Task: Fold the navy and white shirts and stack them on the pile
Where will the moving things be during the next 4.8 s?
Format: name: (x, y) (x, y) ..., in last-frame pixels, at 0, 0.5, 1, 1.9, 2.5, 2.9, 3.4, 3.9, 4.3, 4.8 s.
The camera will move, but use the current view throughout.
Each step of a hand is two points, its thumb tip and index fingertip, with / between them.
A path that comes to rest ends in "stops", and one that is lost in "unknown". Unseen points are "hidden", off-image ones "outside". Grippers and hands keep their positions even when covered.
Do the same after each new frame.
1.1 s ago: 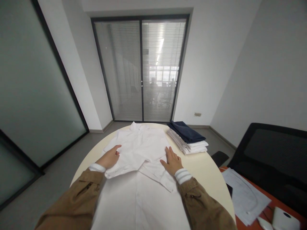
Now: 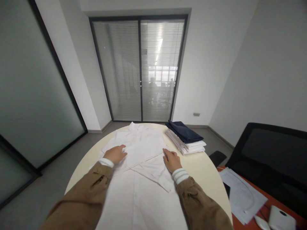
white button-up shirt: (137, 172) (137, 169) (137, 168) (136, 166) (135, 166) (135, 165) (137, 165) (138, 173) (141, 172) (140, 171)
left hand: (125, 153)/(124, 147) (128, 148)/(129, 147) (125, 148)/(125, 151) (136, 156)/(134, 148) (127, 151)/(127, 148) (123, 151)/(124, 149) (132, 156)/(134, 146) (144, 162)/(143, 151) (138, 162)/(138, 154) (110, 156)/(107, 149)
right hand: (165, 158)/(163, 149) (165, 149)/(164, 144) (167, 143)/(166, 143) (162, 134)/(164, 133) (152, 137)/(150, 137) (150, 136)/(151, 134) (151, 143)/(157, 137) (146, 148)/(151, 143) (145, 151)/(149, 145) (145, 150)/(149, 145)

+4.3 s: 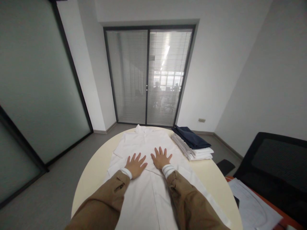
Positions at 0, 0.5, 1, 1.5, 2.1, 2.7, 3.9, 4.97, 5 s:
white button-up shirt: (148, 175) (147, 174) (144, 178) (146, 179) (153, 176) (156, 176) stops
left hand: (146, 165)/(145, 157) (118, 156)/(116, 150) (117, 157)/(114, 156) (123, 152)/(120, 144) (144, 148)/(142, 142) (147, 152)/(145, 147) (149, 158)/(151, 159) stops
right hand: (152, 154)/(156, 148) (152, 154)/(156, 148) (136, 173)/(134, 161) (136, 176)/(133, 167) (147, 152)/(147, 147) (142, 170)/(148, 171) (149, 179)/(157, 184) (159, 216)/(159, 211) (160, 216)/(159, 211)

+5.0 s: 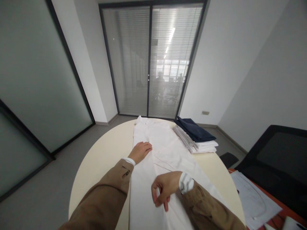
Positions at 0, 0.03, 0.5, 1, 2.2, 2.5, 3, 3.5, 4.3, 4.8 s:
white button-up shirt: (156, 167) (156, 168) (158, 167) (159, 168) (151, 170) (151, 171) (147, 165) (146, 162) (146, 163) (147, 164)
left hand: (151, 150)/(153, 151) (151, 150)/(153, 150) (155, 166)/(155, 147) (154, 165)/(153, 150) (152, 161)/(151, 147) (152, 162)/(154, 150) (147, 154)/(147, 146) (145, 150)/(150, 146) (143, 148)/(147, 145) (147, 156)/(151, 150)
right hand: (158, 211)/(157, 205) (159, 212)/(158, 205) (160, 182)/(161, 182) unknown

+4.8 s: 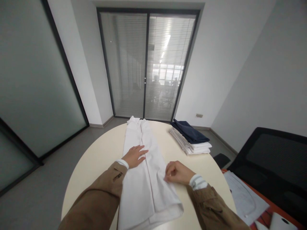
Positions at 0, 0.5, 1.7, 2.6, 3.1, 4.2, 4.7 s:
left hand: (144, 157)/(148, 152) (147, 160)/(152, 157) (154, 183)/(151, 184) (153, 166)/(156, 161) (152, 167)/(154, 159) (154, 166)/(153, 151) (154, 167)/(151, 149)
right hand: (165, 179)/(167, 178) (161, 170)/(159, 170) (158, 161)/(154, 156) (164, 140)/(163, 138) (162, 132)/(162, 135) (149, 130)/(149, 129) (146, 127)/(146, 128)

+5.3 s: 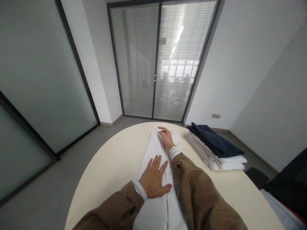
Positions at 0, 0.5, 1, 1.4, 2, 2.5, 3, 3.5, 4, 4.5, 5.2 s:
white button-up shirt: (162, 178) (164, 181) (166, 181) (166, 182) (166, 186) (167, 187) (169, 188) (167, 186) (163, 181) (163, 174) (166, 177)
left hand: (172, 188)/(168, 162) (171, 182)/(169, 162) (166, 163)/(165, 155) (162, 160)/(165, 158) (164, 181)/(169, 170) (166, 180)/(168, 181) (173, 209)/(178, 207) (175, 217)/(170, 212) (145, 149)/(144, 146) (147, 148)/(145, 150) (151, 140)/(148, 140)
right hand: (160, 134)/(157, 129) (166, 143)/(165, 137) (176, 153)/(178, 147) (170, 165)/(169, 153) (170, 165)/(170, 155) (172, 162)/(170, 154) unknown

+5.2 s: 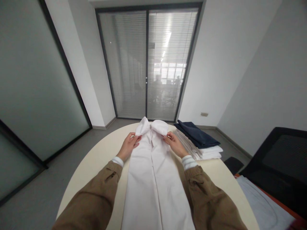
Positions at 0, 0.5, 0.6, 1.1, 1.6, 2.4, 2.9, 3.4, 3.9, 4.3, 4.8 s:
white button-up shirt: (153, 167) (156, 186) (156, 189) (154, 176) (153, 175) (152, 164) (152, 167) (152, 169) (154, 176) (153, 178) (154, 188)
left hand: (138, 136)/(137, 137) (128, 160)/(130, 166) (128, 161)/(129, 173) (137, 155)/(137, 149) (139, 162)/(138, 158) (139, 157)/(140, 154) (139, 163)/(139, 155) (135, 164)/(137, 163) (135, 159)/(130, 154) (133, 157)/(134, 160) (139, 163)/(140, 162)
right hand: (164, 136)/(164, 136) (179, 153)/(168, 151) (178, 157)/(170, 160) (167, 160)/(164, 156) (170, 195)/(166, 155) (168, 164)/(173, 146) (168, 163)/(165, 152) (179, 155)/(170, 163) (170, 158)/(173, 151) (169, 161)/(166, 157) (170, 165)/(168, 162)

